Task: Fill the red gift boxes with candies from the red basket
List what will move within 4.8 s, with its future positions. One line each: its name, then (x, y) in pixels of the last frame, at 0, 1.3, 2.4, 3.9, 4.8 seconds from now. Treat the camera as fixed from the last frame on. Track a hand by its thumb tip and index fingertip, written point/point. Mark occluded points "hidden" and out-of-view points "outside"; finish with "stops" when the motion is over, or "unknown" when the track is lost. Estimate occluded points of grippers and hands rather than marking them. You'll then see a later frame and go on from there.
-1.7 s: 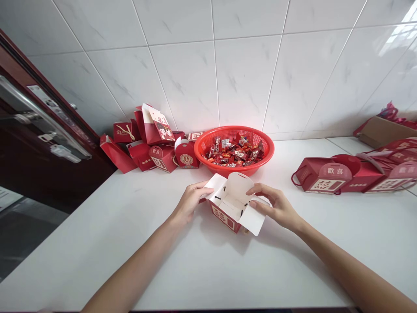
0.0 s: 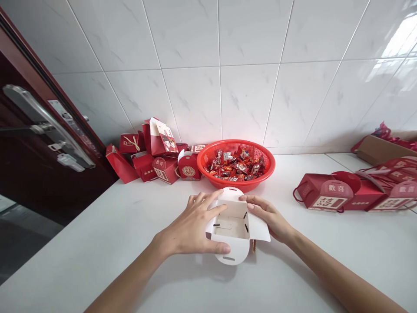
left hand: (231, 255)/(228, 213) (194, 185)/(198, 192) (213, 167)/(217, 170) (228, 153)/(227, 151) (226, 161)/(230, 159)
right hand: (247, 204)/(240, 201) (239, 183)/(229, 166) (241, 152)/(242, 155) (238, 147)/(242, 158) (240, 150)/(248, 153)

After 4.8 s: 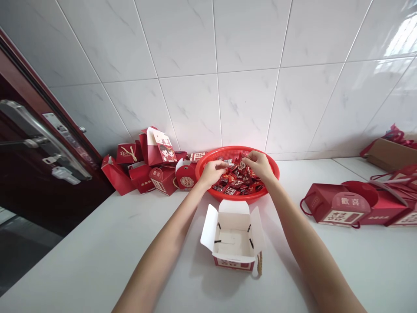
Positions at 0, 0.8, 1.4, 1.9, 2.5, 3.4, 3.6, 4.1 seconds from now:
red candy packet with white print: hidden hidden hidden hidden hidden hidden (248, 165) (237, 173)
left hand: (226, 171)/(231, 168) (230, 171)/(231, 171) (235, 167)/(231, 165) (229, 175)/(234, 171) (225, 191)/(233, 188) (236, 168)/(235, 168) (233, 165)/(231, 169) (238, 172)/(236, 171)
right hand: (241, 158)/(250, 162) (246, 153)/(249, 156) (241, 159)/(244, 163) (237, 190)/(246, 188) (244, 161)/(245, 167) (237, 163)/(243, 166) (238, 154)/(242, 161) (234, 165)/(234, 166)

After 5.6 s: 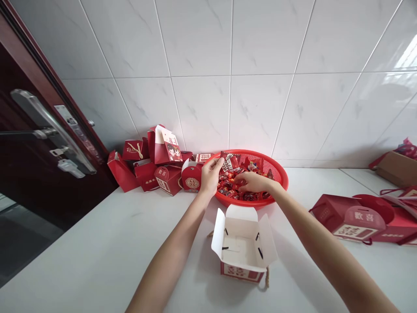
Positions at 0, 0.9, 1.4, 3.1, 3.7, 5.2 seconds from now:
red candy packet with white print: (227, 163) (225, 163) (232, 170) (220, 164) (221, 166) hidden
small orange candy packet: hidden hidden (243, 159) (218, 153) (219, 154) hidden
silver and yellow snack packet: hidden hidden hidden hidden (254, 151) (247, 169)
left hand: (228, 156)/(223, 165) (223, 155)/(221, 162) (234, 161)/(232, 166) (218, 156)/(218, 161) (219, 158)/(220, 163) (240, 173)/(241, 178)
right hand: (239, 191)/(232, 188) (237, 172)/(240, 169) (244, 159)/(245, 156) (226, 165)/(228, 161) (258, 150)/(264, 152) (245, 175)/(246, 169)

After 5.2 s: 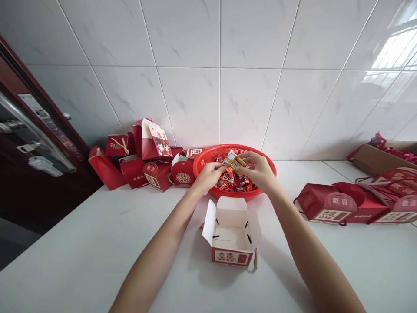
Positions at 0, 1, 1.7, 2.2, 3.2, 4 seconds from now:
red candy packet with white print: hidden hidden (218, 249) outside (226, 300) (230, 194)
red candy packet with white print: hidden hidden (197, 256) (197, 271) (198, 304) (205, 196)
small orange candy packet: hidden hidden (209, 239) (210, 254) (212, 287) (201, 180)
silver and yellow snack packet: (236, 161) (246, 172) (246, 232) (221, 246) (231, 244) (229, 245)
left hand: (230, 166)/(231, 171) (225, 162)/(220, 165) (221, 261)/(215, 260) outside (229, 303)/(223, 306) (218, 178)/(218, 184)
right hand: (234, 168)/(236, 162) (248, 179)/(254, 166) (250, 227)/(247, 227) (229, 243)/(230, 249) (236, 229)/(235, 239) (231, 189)/(225, 185)

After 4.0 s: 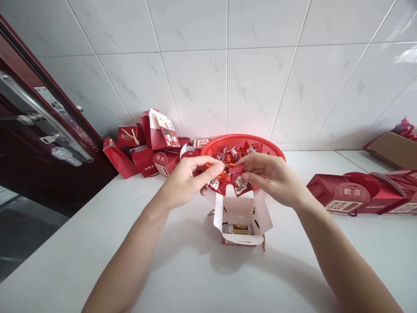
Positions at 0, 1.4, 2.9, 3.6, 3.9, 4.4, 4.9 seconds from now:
red gift box with rope handle: (239, 223) (239, 223) (239, 223) (239, 223) (238, 238) (235, 249) (232, 239)
red candy packet with white print: (240, 181) (235, 218) hidden hidden hidden hidden hidden
red candy packet with white print: (216, 183) (223, 196) (244, 215) (229, 229) stops
small orange candy packet: (210, 167) (230, 180) (244, 179) (242, 196) (238, 218) (226, 235) hidden
left hand: (228, 165)/(227, 172) (237, 172)/(238, 181) (227, 216)/(233, 226) (223, 195)/(223, 192) (221, 213)/(223, 216) (218, 218)/(221, 223) (217, 210)/(218, 215)
right hand: (241, 177)/(234, 173) (226, 190)/(234, 187) (248, 178)/(254, 185) (249, 194)/(250, 197) (250, 212)/(252, 220) (239, 225)/(235, 237) (241, 221)/(236, 237)

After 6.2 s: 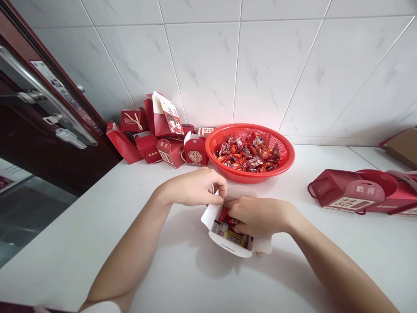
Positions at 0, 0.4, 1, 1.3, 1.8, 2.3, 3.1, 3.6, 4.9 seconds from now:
red gift box with rope handle: (233, 226) (233, 226) (234, 225) (237, 226) (263, 224) (266, 226) (259, 223) (260, 221) outside
left hand: (218, 200)/(221, 205) (218, 200)/(219, 206) (219, 201)/(222, 206) (222, 200)/(228, 202) (248, 196)/(249, 189) (255, 211)/(264, 197) (254, 212)/(253, 202) (259, 220)/(254, 206) (253, 214)/(257, 215)

